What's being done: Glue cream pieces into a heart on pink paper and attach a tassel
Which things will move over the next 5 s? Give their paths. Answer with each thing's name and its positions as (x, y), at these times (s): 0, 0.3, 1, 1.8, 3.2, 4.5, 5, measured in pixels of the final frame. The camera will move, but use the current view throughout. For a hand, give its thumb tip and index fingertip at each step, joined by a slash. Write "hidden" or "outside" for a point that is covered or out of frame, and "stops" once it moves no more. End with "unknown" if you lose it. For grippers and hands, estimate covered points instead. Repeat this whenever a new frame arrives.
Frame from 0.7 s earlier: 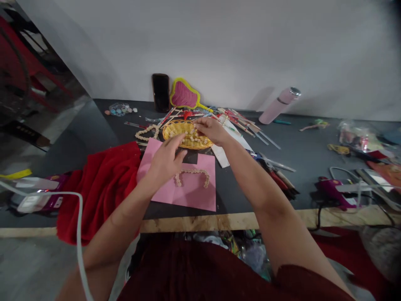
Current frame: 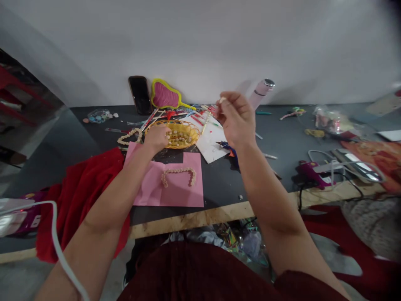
blue hot glue gun: (227, 147) (227, 147) (237, 150) (236, 166) (219, 186) (230, 157) (233, 159)
small cream piece: (221, 100) (191, 156) (189, 180) (182, 180) (186, 185) (174, 195) (173, 194)
left hand: (169, 137)/(174, 134) (192, 158)/(193, 151) (190, 185)/(188, 177) (184, 183)/(181, 177) (187, 187)/(183, 182) (172, 198)/(173, 192) (168, 201)/(171, 196)
right hand: (216, 106)/(212, 103) (193, 162)/(189, 160) (238, 158)/(241, 157) (230, 178)/(230, 172) (215, 197)/(214, 196) (229, 162)/(230, 163) (187, 195)/(190, 200)

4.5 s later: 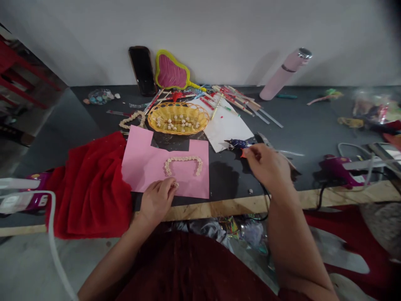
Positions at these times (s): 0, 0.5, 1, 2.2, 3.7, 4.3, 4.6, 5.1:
small cream piece: (177, 184) (176, 184) (172, 187) (171, 177) stops
left hand: (175, 187)/(176, 181) (170, 191)/(174, 186) (165, 200)/(171, 194) (164, 201)/(171, 196) (158, 186)/(167, 175) stops
right hand: (242, 152)/(243, 153) (191, 186)/(194, 191) (174, 186)/(182, 187) (171, 178)/(175, 178) (173, 178)/(174, 178) (172, 178)/(173, 178) (171, 179)/(173, 176) (173, 178)/(174, 180)

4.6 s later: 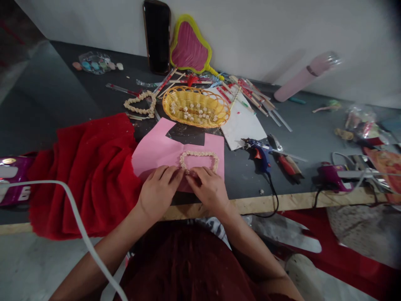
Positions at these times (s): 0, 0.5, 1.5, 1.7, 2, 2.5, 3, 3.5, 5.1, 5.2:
left hand: (174, 182)/(183, 170) (175, 182)/(183, 171) (175, 182)/(182, 171) (175, 182)/(182, 171) (174, 182)/(183, 171) (174, 183)/(182, 171) (179, 185)/(188, 173) (182, 185)/(188, 173) (185, 183)/(195, 166) (185, 182)/(194, 166)
right hand: (188, 175)/(189, 172) (190, 175)/(190, 177) (188, 174)/(188, 174) (188, 176)/(188, 173) (189, 174)/(188, 175) (189, 175)/(188, 174) (210, 187)/(204, 185) (218, 189)/(211, 187) (212, 116)/(208, 116) (210, 114)/(208, 115)

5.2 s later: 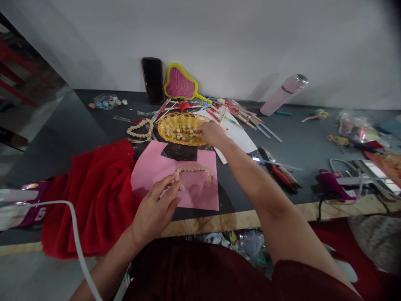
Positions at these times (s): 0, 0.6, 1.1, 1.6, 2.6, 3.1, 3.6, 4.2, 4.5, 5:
blue hot glue gun: (258, 160) (258, 160) (250, 160) (254, 157) (248, 198) (247, 198) (246, 198) (256, 166) (251, 147) (252, 152)
small cream piece: hidden (215, 189) (222, 197) (216, 193) (216, 194) (216, 194) (217, 196) (199, 190) (192, 195) (206, 191)
left hand: (177, 197)/(183, 181) (210, 195)/(213, 187) (221, 200)/(222, 194) (219, 198)/(215, 190) (220, 198)/(212, 191) (219, 198)/(211, 192) (218, 198)/(213, 194) (201, 194)/(195, 188) (193, 199)/(190, 193) (208, 194)/(205, 191)
right hand: (200, 134)/(199, 134) (216, 191)/(214, 188) (253, 174)/(256, 168) (261, 167)/(260, 168) (261, 214)/(249, 205) (261, 215)/(247, 201) (259, 215)/(248, 203) (277, 169)/(260, 174) (260, 146)/(255, 154) (229, 176)/(220, 170)

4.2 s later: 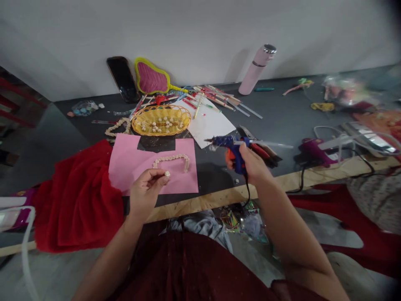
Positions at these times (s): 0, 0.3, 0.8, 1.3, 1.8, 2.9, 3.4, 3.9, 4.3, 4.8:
blue hot glue gun: (231, 145) (228, 129) (230, 133) stops
small cream piece: (167, 174) (168, 182) (183, 177) (185, 171) stops
left hand: (167, 177)/(164, 173) (167, 184)/(166, 180) (183, 178)/(182, 177) (185, 175)/(182, 174) stops
right hand: (240, 142)/(230, 151) (230, 124)/(228, 134) (201, 158)/(192, 154) (190, 164)/(185, 164) stops

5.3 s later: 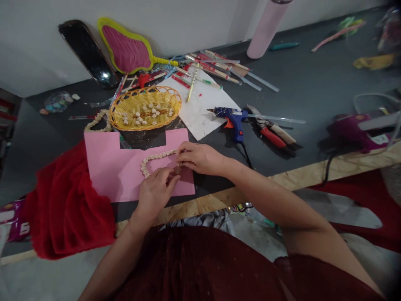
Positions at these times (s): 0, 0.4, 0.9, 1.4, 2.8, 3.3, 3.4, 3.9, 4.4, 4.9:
small cream piece: hidden hidden hidden hidden hidden hidden hidden (144, 127) (180, 198) (175, 220)
left hand: (178, 176)/(175, 173) (176, 175)/(176, 173) (176, 175)/(176, 173) (177, 175)/(176, 172) (147, 192)/(149, 183) (113, 215)/(118, 204) (107, 216)/(111, 206) (117, 211)/(125, 199) (183, 209)/(183, 194) (177, 226)/(181, 217)
right hand: (183, 162)/(177, 162) (182, 163)/(177, 163) (182, 163)/(177, 163) (182, 163)/(177, 163) (194, 150)/(183, 147) (162, 108)/(157, 108) (161, 108)/(154, 106) (147, 134)/(143, 132) (192, 210)/(172, 199) (235, 137)/(242, 132)

